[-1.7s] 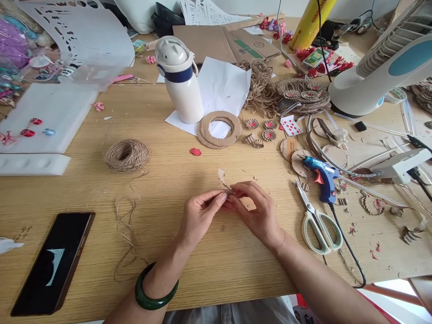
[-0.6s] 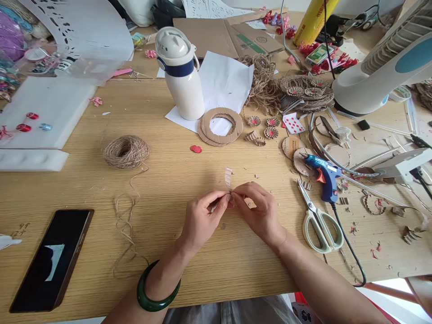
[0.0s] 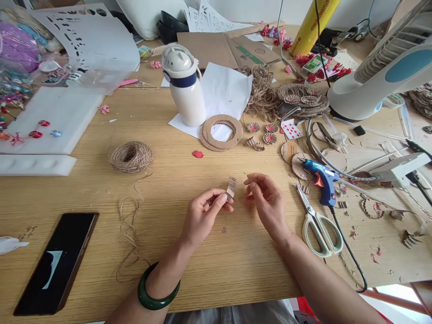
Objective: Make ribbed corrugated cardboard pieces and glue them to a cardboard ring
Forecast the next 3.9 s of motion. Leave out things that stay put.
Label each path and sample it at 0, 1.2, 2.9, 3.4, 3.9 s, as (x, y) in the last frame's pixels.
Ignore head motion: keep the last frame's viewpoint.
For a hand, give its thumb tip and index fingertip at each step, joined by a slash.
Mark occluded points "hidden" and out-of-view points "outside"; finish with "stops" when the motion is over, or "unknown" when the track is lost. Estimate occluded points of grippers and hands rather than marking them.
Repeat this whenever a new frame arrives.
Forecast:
corrugated cardboard strip: (230, 190) (244, 187) (242, 188) (240, 191) (241, 184)
left hand: (226, 195)/(230, 198) (190, 294)/(199, 273) unknown
right hand: (248, 181)/(246, 179) (256, 178)/(250, 185) (249, 179)/(244, 188) (253, 192)/(246, 189) (247, 173)/(244, 187)

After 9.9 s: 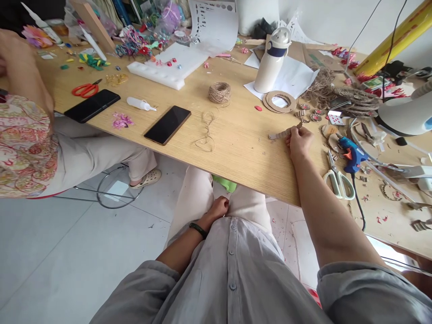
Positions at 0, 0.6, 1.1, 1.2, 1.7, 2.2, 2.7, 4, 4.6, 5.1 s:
left hand: (232, 203)/(231, 198) (245, 207)/(251, 209) (275, 129)/(279, 127) (279, 130)/(281, 128) (278, 134)/(280, 133) (280, 127)/(278, 130) (278, 130)/(277, 131) stops
right hand: (293, 127)/(289, 132) (291, 128)/(288, 135) (297, 128)/(291, 135) (300, 127)/(293, 134) (299, 122)/(285, 132) (289, 124)/(286, 134) (283, 125)/(284, 134) (281, 130)/(281, 135) (282, 129)/(281, 134) (281, 129)/(277, 134)

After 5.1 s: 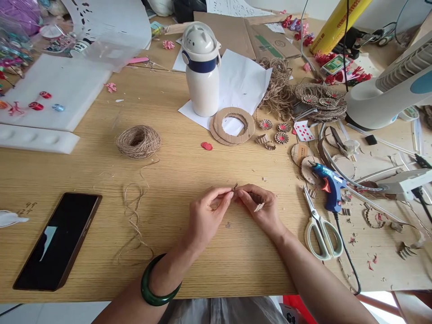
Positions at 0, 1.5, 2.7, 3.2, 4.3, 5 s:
corrugated cardboard strip: (242, 193) (231, 189) (232, 191) (233, 192) (235, 194) (243, 192)
left hand: (232, 194)/(233, 190) (223, 186)/(220, 185) (228, 189)/(228, 188) (229, 191)/(228, 189) (231, 193)/(229, 189) (235, 185)/(238, 184)
right hand: (237, 192)/(234, 197) (234, 183)/(233, 183) (232, 184)/(233, 185) (235, 187)/(233, 185) (237, 193)/(236, 189) (238, 190)/(239, 192)

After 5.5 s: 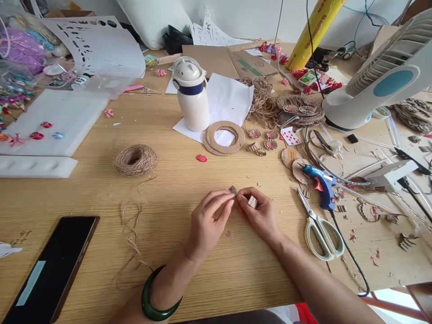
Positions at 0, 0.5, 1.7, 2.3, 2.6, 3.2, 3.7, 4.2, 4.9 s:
corrugated cardboard strip: (241, 195) (240, 201) (239, 203) (238, 204) (240, 202) (230, 197) (227, 197) (225, 192) (226, 205)
cream-handled scissors: (316, 224) (316, 224) (316, 224) (316, 224) (316, 224) (316, 224) (316, 224) (299, 226) (238, 190)
left hand: (229, 201)/(238, 197) (227, 202)/(235, 199) (225, 201)/(229, 203) (225, 203)/(229, 204) (224, 199)/(227, 199) (221, 191)/(218, 195) (218, 191)/(214, 194) (214, 188)/(217, 191) (228, 199)/(226, 208)
right hand: (235, 196)/(237, 200) (233, 201)/(230, 202) (231, 204)/(230, 206) (231, 205)/(229, 207) (232, 203)/(231, 204) (242, 191)/(240, 190) (328, 234)/(330, 234) (311, 248)/(296, 223) (229, 204)/(231, 183)

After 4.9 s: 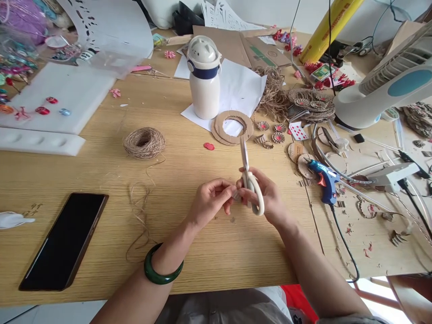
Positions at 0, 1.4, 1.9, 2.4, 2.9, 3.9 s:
corrugated cardboard strip: (235, 192) (229, 182) (210, 172) (211, 172) (211, 172) (214, 174)
cream-handled scissors: (248, 178) (259, 182) (246, 201) stops
left hand: (238, 186)/(234, 195) (231, 178)/(233, 186) (214, 168)/(216, 174) (215, 167)/(216, 174) (215, 167)/(216, 175) (220, 171)/(219, 183)
right hand: (240, 191)/(241, 172) (252, 181)/(248, 176) (250, 204)/(235, 206) (249, 202)/(236, 207) (248, 203)/(237, 207) (240, 201)/(231, 203)

